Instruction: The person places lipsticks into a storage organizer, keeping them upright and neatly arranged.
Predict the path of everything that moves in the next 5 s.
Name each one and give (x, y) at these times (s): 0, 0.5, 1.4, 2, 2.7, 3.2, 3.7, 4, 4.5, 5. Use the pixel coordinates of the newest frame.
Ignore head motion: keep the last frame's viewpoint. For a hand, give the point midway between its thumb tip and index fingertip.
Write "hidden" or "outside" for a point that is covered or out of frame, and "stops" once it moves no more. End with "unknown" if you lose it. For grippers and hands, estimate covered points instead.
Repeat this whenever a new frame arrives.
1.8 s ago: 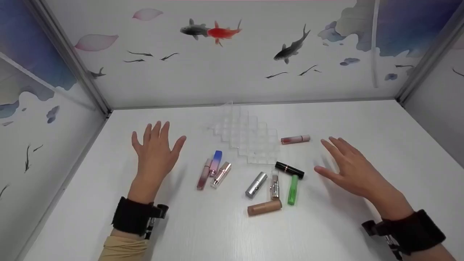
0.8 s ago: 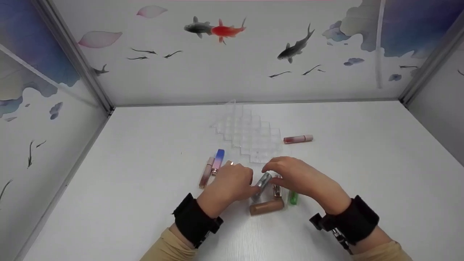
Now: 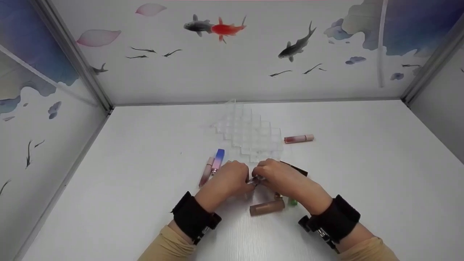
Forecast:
silver lipstick: (254, 181) (255, 153) (278, 134) (278, 140) (277, 148) (277, 151) stops
left hand: (250, 186) (252, 155) (284, 132) (279, 138) (278, 145) (278, 147) (278, 148) stops
right hand: (262, 181) (262, 157) (286, 131) (284, 134) (283, 140) (282, 143) (281, 145) stops

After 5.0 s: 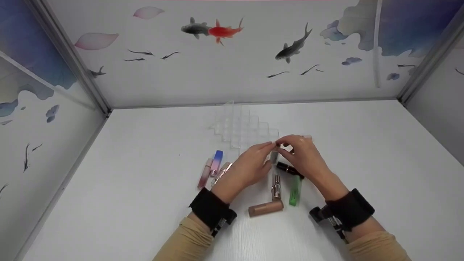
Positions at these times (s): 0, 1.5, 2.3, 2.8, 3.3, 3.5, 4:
clear-capped metallic lipstick: (276, 186) (277, 183) (272, 182) (273, 167) (272, 156) (273, 150) (269, 141)
left hand: (276, 152) (275, 189) (270, 189) (270, 175) (272, 162) (274, 156) (270, 143)
right hand: (280, 148) (281, 176) (280, 175) (279, 168) (277, 154) (277, 150) (274, 140)

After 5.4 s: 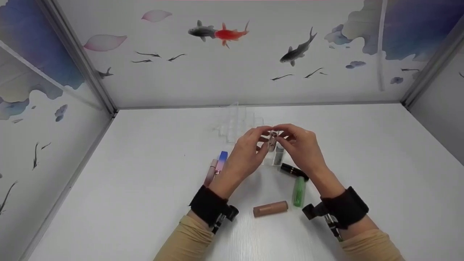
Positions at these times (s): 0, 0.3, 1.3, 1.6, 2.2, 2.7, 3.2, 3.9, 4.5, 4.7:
clear-capped metallic lipstick: (273, 141) (271, 144) (271, 150) (271, 152) stops
left hand: (274, 137) (273, 139) (271, 144) (272, 145) (272, 147) (272, 148) (270, 150) (263, 176) (262, 209) (261, 209)
right hand: (278, 134) (277, 136) (276, 143) (276, 144) (275, 146) (275, 147) (272, 149) (278, 182) (272, 209) (274, 207)

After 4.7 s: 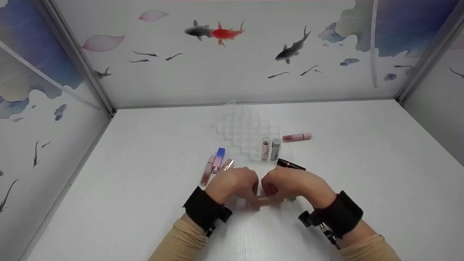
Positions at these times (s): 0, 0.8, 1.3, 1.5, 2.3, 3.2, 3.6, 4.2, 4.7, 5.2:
brown lipstick: (265, 202) (259, 181) (259, 155) (260, 149) (264, 144) (256, 137) (256, 140) (256, 142) (256, 146) (256, 148)
left hand: (258, 203) (257, 181) (262, 156) (264, 149) (269, 139) (262, 132) (259, 134) (258, 136) (258, 138) (259, 141)
right hand: (270, 200) (268, 181) (266, 162) (266, 156) (268, 143) (265, 137) (265, 138) (263, 142) (264, 143) (265, 146)

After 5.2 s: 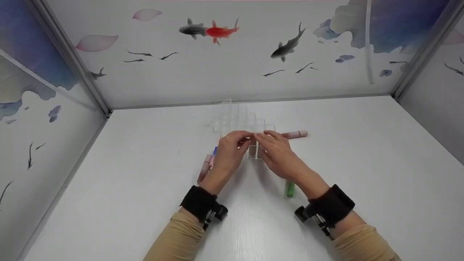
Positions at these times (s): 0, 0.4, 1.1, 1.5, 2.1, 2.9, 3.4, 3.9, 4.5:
green lipstick: (290, 188) (290, 188) (290, 188) (290, 188) (291, 183) (288, 175) (284, 138) (279, 123) (274, 122)
left hand: (255, 139) (255, 140) (257, 141) (266, 150) (287, 183) (284, 182) (284, 142) (281, 121) (273, 121)
right hand: (261, 143) (261, 146) (272, 145) (284, 146) (296, 178) (290, 177) (285, 137) (285, 117) (279, 114)

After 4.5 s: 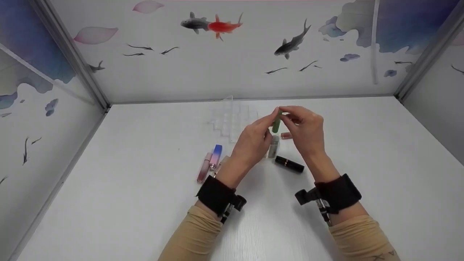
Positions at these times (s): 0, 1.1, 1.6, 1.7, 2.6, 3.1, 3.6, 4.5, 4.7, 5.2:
green lipstick: (277, 122) (274, 134) stops
left hand: (276, 121) (274, 134) (276, 136) (276, 137) (276, 139) (280, 137) (290, 154) (290, 168) (289, 168) (280, 170)
right hand: (282, 114) (280, 129) (279, 131) (279, 132) (280, 134) (289, 138) (293, 156) (296, 167) (295, 168) (296, 172)

